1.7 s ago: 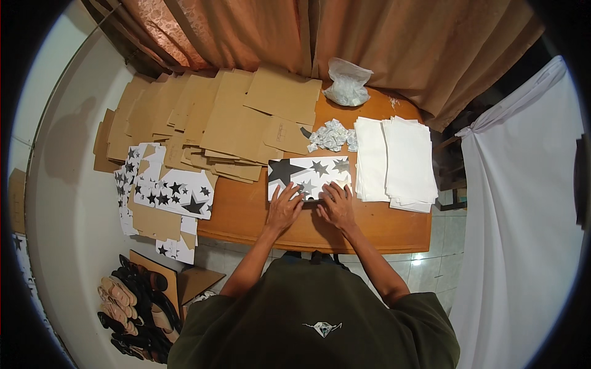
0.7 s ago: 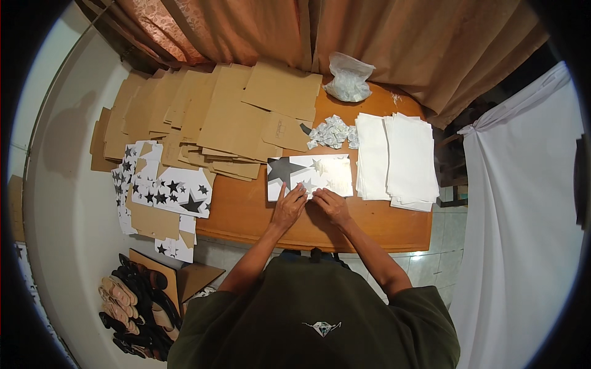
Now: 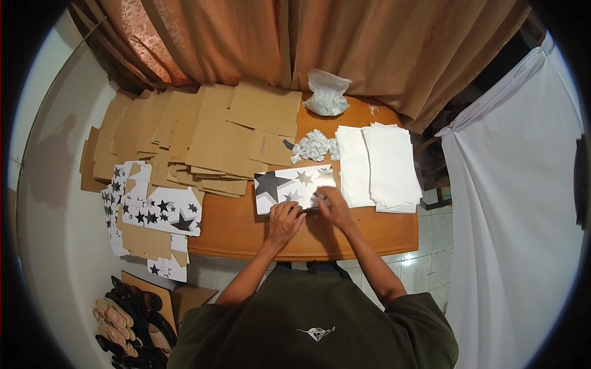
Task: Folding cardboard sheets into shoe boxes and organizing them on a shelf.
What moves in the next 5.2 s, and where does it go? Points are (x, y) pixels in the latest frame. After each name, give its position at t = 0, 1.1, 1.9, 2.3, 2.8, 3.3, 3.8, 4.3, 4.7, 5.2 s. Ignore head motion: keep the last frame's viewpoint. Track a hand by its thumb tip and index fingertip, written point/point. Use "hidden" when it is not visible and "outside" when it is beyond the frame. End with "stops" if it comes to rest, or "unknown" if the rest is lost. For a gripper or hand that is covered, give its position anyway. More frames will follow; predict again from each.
white shoe box with black stars: (295, 188) (305, 221) outside hidden hidden hidden hidden hidden hidden hidden
left hand: (303, 215)/(300, 210) (319, 244)/(295, 245) outside unknown
right hand: (318, 199)/(320, 190) (330, 216)/(320, 198) outside unknown

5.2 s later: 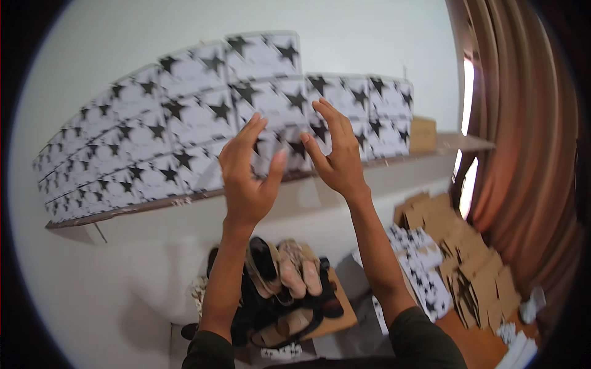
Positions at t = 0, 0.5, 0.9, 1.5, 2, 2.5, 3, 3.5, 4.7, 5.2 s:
star-printed foldable cardboard shoe box: (421, 290) (421, 290) (421, 290) (421, 290) (440, 252) (441, 246) (466, 227) (504, 209) hidden hidden
left hand: (279, 156)/(264, 123) (345, 300)/(342, 286) (385, 325)/(382, 316) (412, 314)/(407, 306) (409, 303)/(402, 297) (411, 294)/(407, 294) (414, 267)/(411, 265) (446, 247)/(444, 243) (483, 326)/(483, 340) (488, 333)/(483, 331)
right hand: (307, 137)/(319, 104) (382, 296)/(392, 284) (413, 331)/(421, 325) (431, 318)/(435, 313) (423, 304)/(429, 297) (420, 303)/(427, 295) (442, 287)/(457, 280) (469, 291)/(480, 292) unknown

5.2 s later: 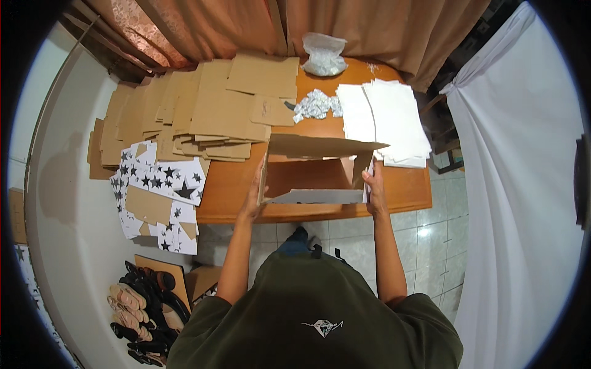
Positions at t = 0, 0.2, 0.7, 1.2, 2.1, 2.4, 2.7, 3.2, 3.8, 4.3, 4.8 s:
star-printed foldable cardboard shoe box: (319, 171) (314, 165) (307, 155) (307, 149) (304, 153) (304, 138) (303, 149) (305, 158) stops
left hand: (257, 173)/(262, 159) (253, 171)/(260, 163) (254, 157)/(261, 155) (265, 152)/(264, 147) (266, 163)/(262, 154) (263, 145)/(258, 137) (259, 146)/(257, 144) (272, 166)/(264, 157) (273, 164)/(263, 147) (272, 156)/(271, 147) (291, 178)/(273, 151)
right hand: (363, 172)/(370, 154) (358, 164)/(366, 149) (352, 142)/(359, 142) (340, 143)/(353, 137) (335, 151)/(349, 142) (346, 133)/(356, 133) (352, 131)/(357, 142) (340, 153)/(348, 149) (341, 154)/(349, 146) (327, 162)/(352, 139) (319, 167)/(339, 144)

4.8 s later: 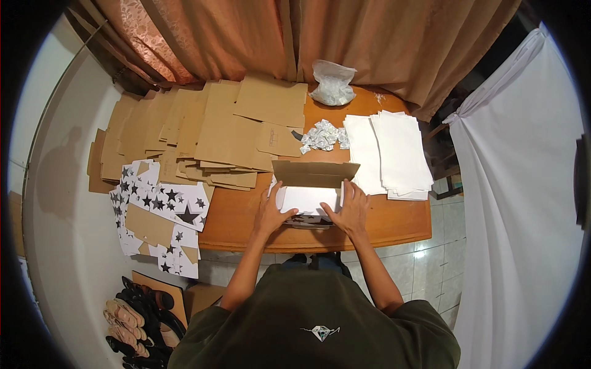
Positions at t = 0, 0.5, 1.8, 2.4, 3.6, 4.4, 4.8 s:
left hand: (298, 211)/(281, 182) (299, 211)/(279, 184) (283, 206)/(264, 183) (281, 205)/(267, 185) (293, 214)/(284, 189) stops
right hand: (326, 202)/(348, 180) (328, 198)/(328, 169) (325, 204)/(326, 186) (326, 203)/(325, 193) (336, 211)/(352, 186) (364, 203)/(371, 191) (350, 208)/(353, 187)

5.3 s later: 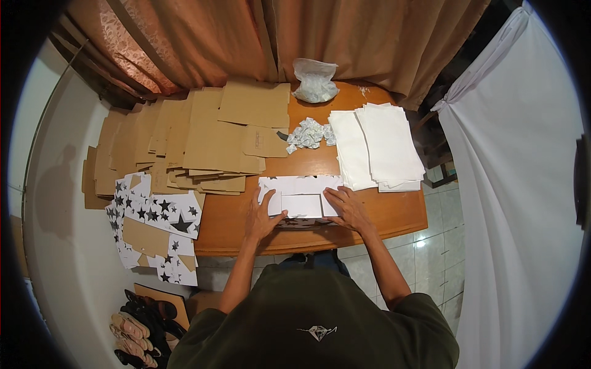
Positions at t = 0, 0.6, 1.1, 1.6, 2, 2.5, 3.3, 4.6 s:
star-printed foldable cardboard shoe box: (300, 198) (301, 200) (301, 200) (301, 199) (299, 201) (300, 203) (299, 201) (303, 145)
left hand: (286, 212)/(273, 192) (288, 214)/(274, 195) (287, 216)/(279, 200) (284, 214)/(280, 202) (283, 219)/(281, 208) (284, 222)/(282, 210) (289, 219)/(284, 206) (273, 187)/(240, 161)
right hand: (328, 218)/(327, 192) (325, 225)/(325, 198) (323, 221)/(325, 201) (324, 220)/(326, 203) (322, 220)/(322, 200) (320, 222)/(323, 201) (298, 199)/(295, 192) (342, 181)/(365, 154)

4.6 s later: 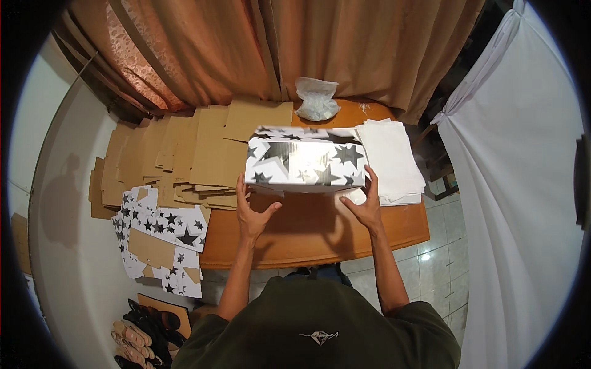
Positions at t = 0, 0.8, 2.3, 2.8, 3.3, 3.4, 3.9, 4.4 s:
star-printed foldable cardboard shoe box: (305, 161) (304, 203) (308, 206) (306, 204) (301, 207) (302, 206) (298, 196) (300, 198)
left hand: (276, 203)/(245, 177) (275, 230)/(261, 214) (266, 190)/(265, 187) (267, 210)/(263, 204) (259, 217)/(255, 205) (259, 210)/(257, 196) (263, 189)/(262, 195) (265, 189)/(264, 195)
right hand: (343, 196)/(364, 169) (340, 218)/(344, 209) (351, 214)/(350, 217) (357, 199)/(346, 203) (349, 196)/(347, 185) (344, 195)/(342, 178) (333, 175)/(335, 182) (332, 177)/(338, 186)

